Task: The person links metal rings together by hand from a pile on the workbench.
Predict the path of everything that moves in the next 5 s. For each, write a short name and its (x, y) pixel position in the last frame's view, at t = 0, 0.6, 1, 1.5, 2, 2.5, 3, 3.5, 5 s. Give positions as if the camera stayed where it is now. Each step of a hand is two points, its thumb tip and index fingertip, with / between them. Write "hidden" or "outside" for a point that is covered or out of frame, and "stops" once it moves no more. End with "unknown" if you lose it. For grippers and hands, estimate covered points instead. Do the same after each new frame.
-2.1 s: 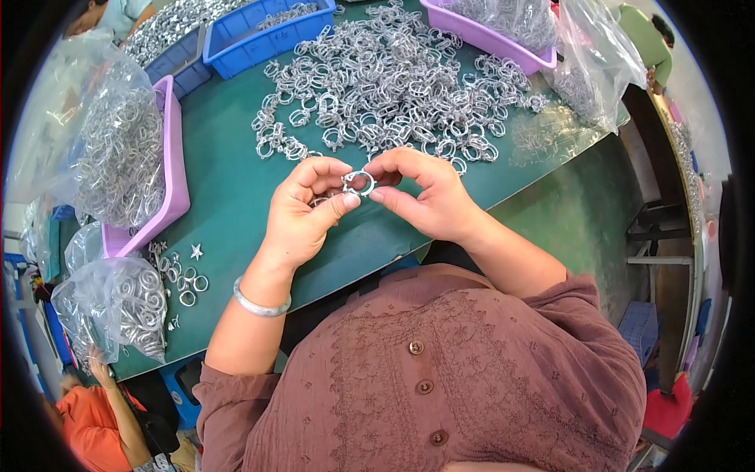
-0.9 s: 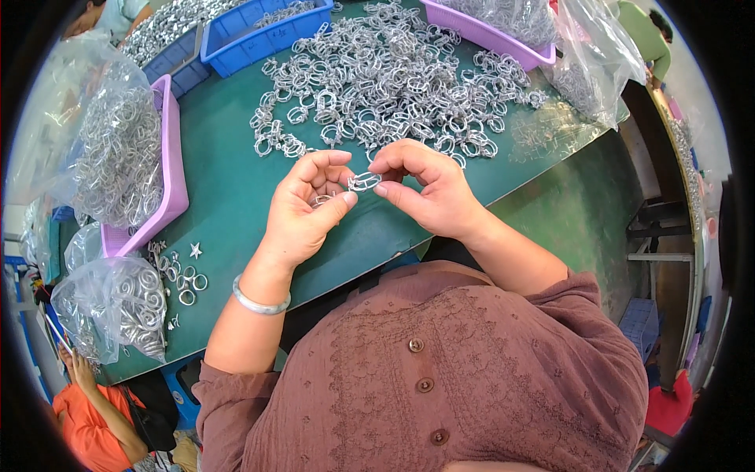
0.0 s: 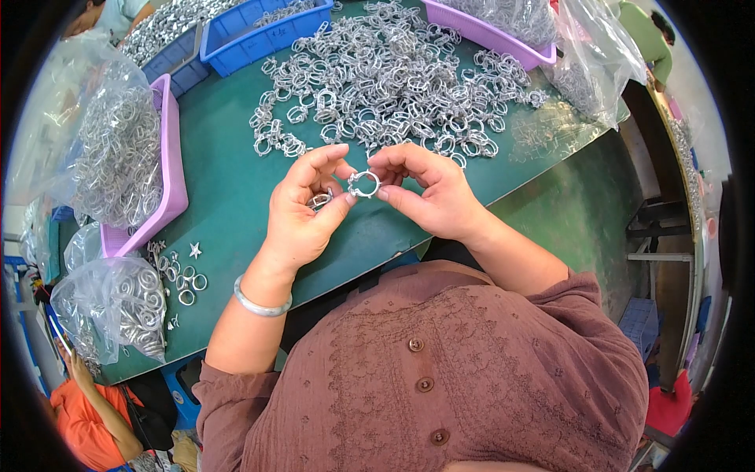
bunch of silver rings: (320, 201) (312, 195) (307, 191) (309, 198) (314, 198) (338, 217) (333, 215) (327, 215) (338, 218)
silver metal ring: (363, 184) (353, 178) (314, 166) hidden hidden hidden hidden hidden hidden
silver metal ring: hidden hidden (376, 155) (377, 192) (375, 191) (372, 187) (426, 141) hidden (357, 176)
left hand: (353, 197)/(345, 148) (344, 191)/(346, 152) (286, 163)/(315, 142) (304, 172)/(322, 160) (313, 172)/(327, 153) (344, 184)/(355, 178) (338, 183)/(348, 178) (328, 187)/(338, 177) (338, 177)/(360, 183)
right hand: (384, 191)/(376, 163) (385, 183)/(376, 165) (398, 166)/(391, 155) (399, 187)/(390, 189) (383, 206)/(389, 185) (384, 202)/(384, 177) (429, 157)/(435, 131) outside/(616, 2) (374, 183)/(368, 168)

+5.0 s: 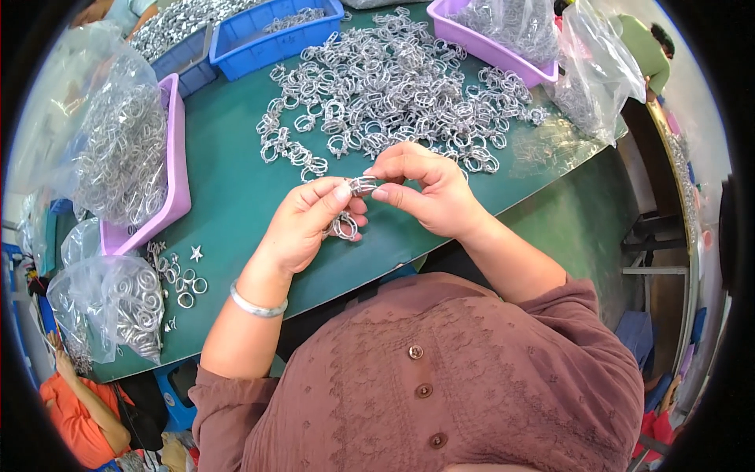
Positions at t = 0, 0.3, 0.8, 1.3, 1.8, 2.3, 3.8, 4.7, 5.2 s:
bunch of silver rings: (342, 225) (337, 222) (330, 220) (326, 213) (317, 205) (317, 206) (301, 188) (302, 177) (271, 176)
silver metal ring: (362, 185) (356, 181) (341, 176) (331, 166) (325, 160) (326, 163) hidden hidden hidden
left hand: (344, 186)/(365, 192) (336, 180)/(358, 186) (319, 173)/(351, 183) (308, 165)/(346, 173) (306, 163)/(339, 167) (306, 163)/(339, 169) (286, 151)/(319, 146) (274, 143)/(316, 137) (239, 142)/(268, 143)
right hand: (379, 193)/(374, 178) (381, 193)/(373, 169) (380, 198)/(373, 181) (377, 201)/(368, 187) (374, 206)/(367, 195) (369, 196)/(361, 178) (324, 109)/(328, 113) (340, 150)/(320, 137) (340, 167)/(330, 147)

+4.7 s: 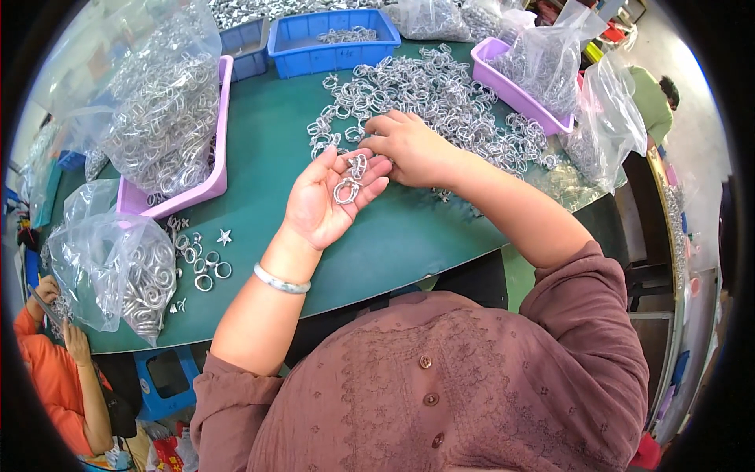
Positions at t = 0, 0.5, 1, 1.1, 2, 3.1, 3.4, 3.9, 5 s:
bunch of silver rings: (349, 183) (322, 176) (322, 185) (327, 187) (333, 182) (344, 188) (342, 184) stops
left hand: (329, 146)/(368, 149) (296, 137)/(326, 145) (322, 146)/(334, 148) (333, 151)/(342, 150) (356, 172)/(352, 171) (371, 178)/(369, 162) (366, 172)/(364, 151) (360, 172)/(363, 152) (368, 180)/(357, 142)
right hand: (382, 166)/(367, 150) (380, 181)/(376, 161) (383, 176)/(381, 169) (385, 174)/(384, 167) (387, 162)/(383, 163) (386, 157)/(383, 171) (386, 157)/(383, 168) (388, 154)/(385, 166) (389, 170)/(380, 157)

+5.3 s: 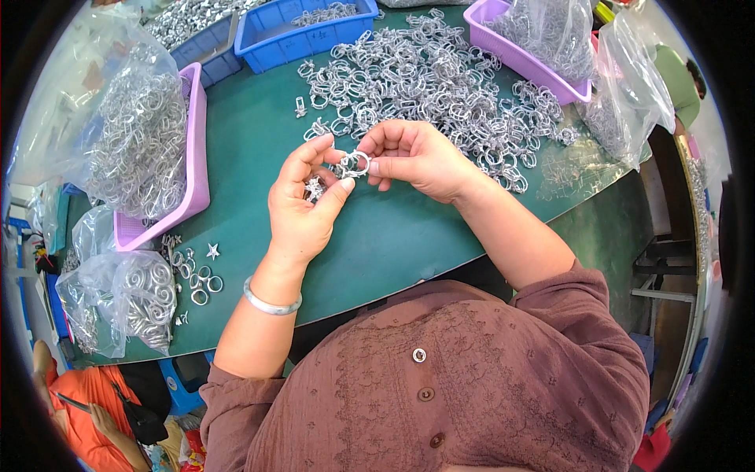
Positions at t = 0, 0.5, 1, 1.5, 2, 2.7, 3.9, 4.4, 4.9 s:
bunch of silver rings: (315, 189) (314, 187) (312, 184) (306, 185) (310, 185) (316, 190) (338, 198) stops
silver metal ring: (355, 164) (353, 164) (349, 161) (303, 150) hidden hidden hidden hidden hidden
left hand: (348, 182)/(330, 140) (346, 180)/(332, 139) (340, 172)/(335, 143) (283, 152)/(310, 143) (298, 159)/(306, 147) (344, 176)/(346, 166) (331, 165)/(349, 168) stops

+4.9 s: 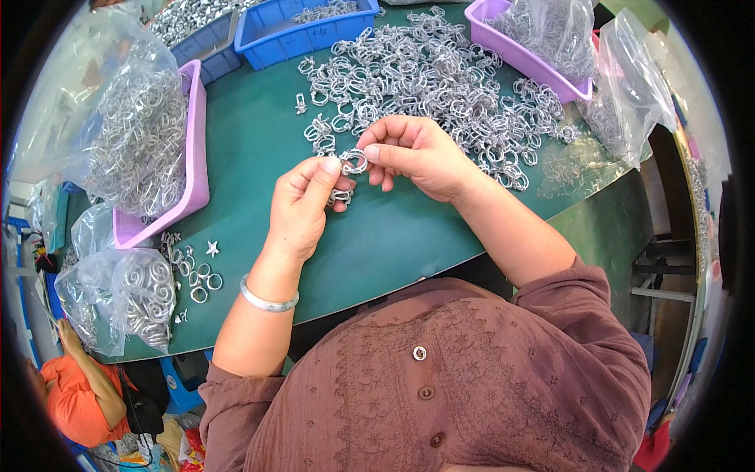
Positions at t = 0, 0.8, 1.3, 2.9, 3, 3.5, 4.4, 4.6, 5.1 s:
left hand: (331, 160)/(349, 171) (334, 161)/(347, 154) (337, 166)/(345, 144) (338, 170)/(349, 158) (338, 168)/(349, 156) (337, 168)/(348, 157) (337, 168)/(348, 151) (335, 169)/(347, 155) (338, 168)/(350, 159)
right hand: (369, 150)/(360, 149) (364, 163)/(360, 158) (366, 167)/(356, 148) (363, 180)/(358, 166) (363, 178)/(358, 164) unknown

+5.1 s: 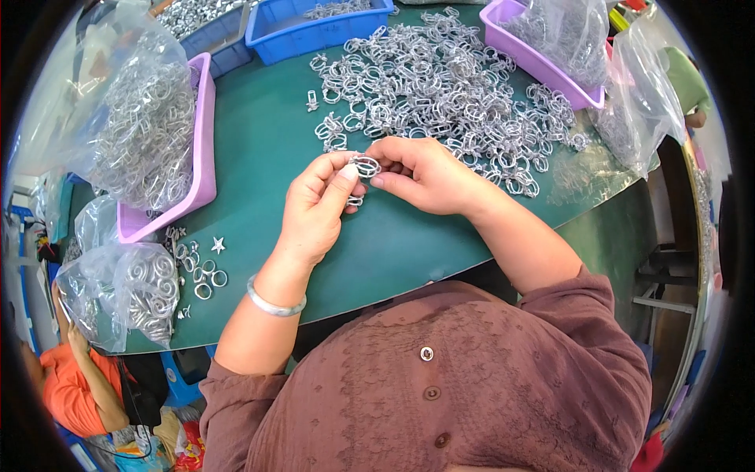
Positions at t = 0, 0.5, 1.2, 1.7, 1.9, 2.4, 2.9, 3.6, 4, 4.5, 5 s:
bunch of silver rings: (354, 201) (357, 201) (316, 182) (322, 189) (322, 187) (338, 194) (340, 192) (342, 198) (343, 199) (332, 186) (329, 182)
left hand: (350, 168)/(361, 159) (356, 173)/(366, 164) (283, 150)/(315, 137) (309, 150)/(327, 143) (307, 150)/(328, 143) (338, 159)/(348, 148) (334, 160)/(348, 144) (337, 161)/(352, 151) (340, 163)/(351, 161) (368, 182)/(358, 163) (367, 180)/(355, 156)

